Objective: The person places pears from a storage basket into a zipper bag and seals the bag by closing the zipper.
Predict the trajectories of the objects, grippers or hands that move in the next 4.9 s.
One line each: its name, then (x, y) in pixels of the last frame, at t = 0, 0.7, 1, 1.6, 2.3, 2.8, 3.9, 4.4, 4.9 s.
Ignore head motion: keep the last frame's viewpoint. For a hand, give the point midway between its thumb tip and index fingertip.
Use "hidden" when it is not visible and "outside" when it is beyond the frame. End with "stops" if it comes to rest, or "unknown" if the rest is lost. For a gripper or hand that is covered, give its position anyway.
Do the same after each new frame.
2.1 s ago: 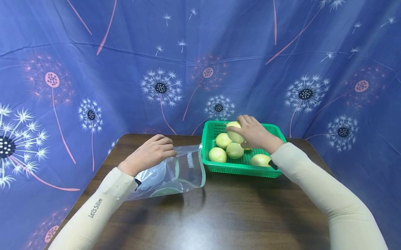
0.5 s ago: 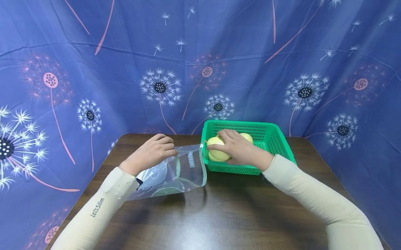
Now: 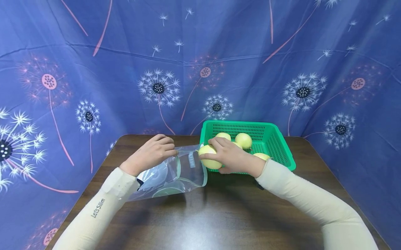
yellow-green pear: (210, 157) (202, 164) (200, 167) (196, 171) (192, 175) (189, 177) (179, 178) (171, 181) (171, 181)
right hand: (214, 167) (205, 174) (203, 176) (199, 180) (194, 183) (191, 180) (182, 177) (187, 181) (194, 178)

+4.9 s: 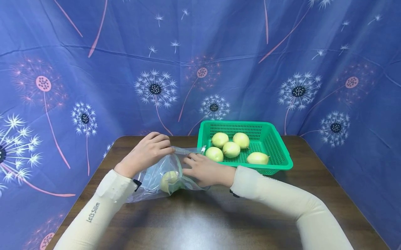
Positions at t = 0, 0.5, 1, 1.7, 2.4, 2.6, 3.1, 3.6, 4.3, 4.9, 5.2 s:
right hand: (192, 178) (194, 178) (196, 173) (204, 161) (214, 147) (217, 143) (222, 137) (227, 133) (234, 132) (238, 133) (242, 135)

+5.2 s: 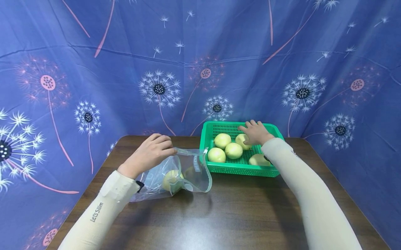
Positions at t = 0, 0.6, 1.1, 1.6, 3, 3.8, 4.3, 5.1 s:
yellow-green pear: (244, 142) (244, 142) (244, 142) (244, 142) (249, 146) (247, 142) (247, 137) (243, 133)
right hand: (245, 136) (247, 137) (248, 138) (246, 143) (251, 148) (249, 144) (248, 141) (245, 137)

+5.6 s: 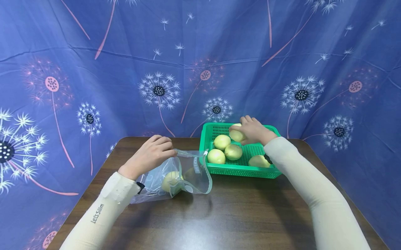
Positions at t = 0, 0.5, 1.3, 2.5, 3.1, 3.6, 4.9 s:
yellow-green pear: (172, 182) (172, 182) (172, 182) (172, 182) (172, 182) (172, 182) (164, 180)
yellow-green pear: (237, 133) (233, 134) (227, 138) (207, 159) (200, 171) (198, 173) (182, 177)
right hand: (239, 139) (235, 141) (229, 146) (210, 170) (202, 180) stops

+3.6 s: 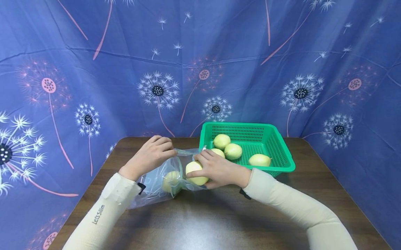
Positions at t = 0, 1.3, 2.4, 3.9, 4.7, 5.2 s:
yellow-green pear: (172, 182) (164, 180) (148, 174) stops
yellow-green pear: (197, 173) (181, 177) (154, 190) stops
right hand: (199, 182) (201, 182) (202, 176) (213, 142) (217, 135) (218, 134)

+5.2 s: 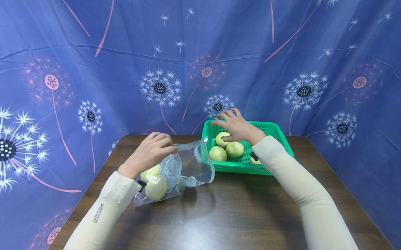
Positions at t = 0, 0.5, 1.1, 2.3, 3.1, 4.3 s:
right hand: (220, 132) (223, 133) (224, 136) (227, 137) (226, 141) (226, 146)

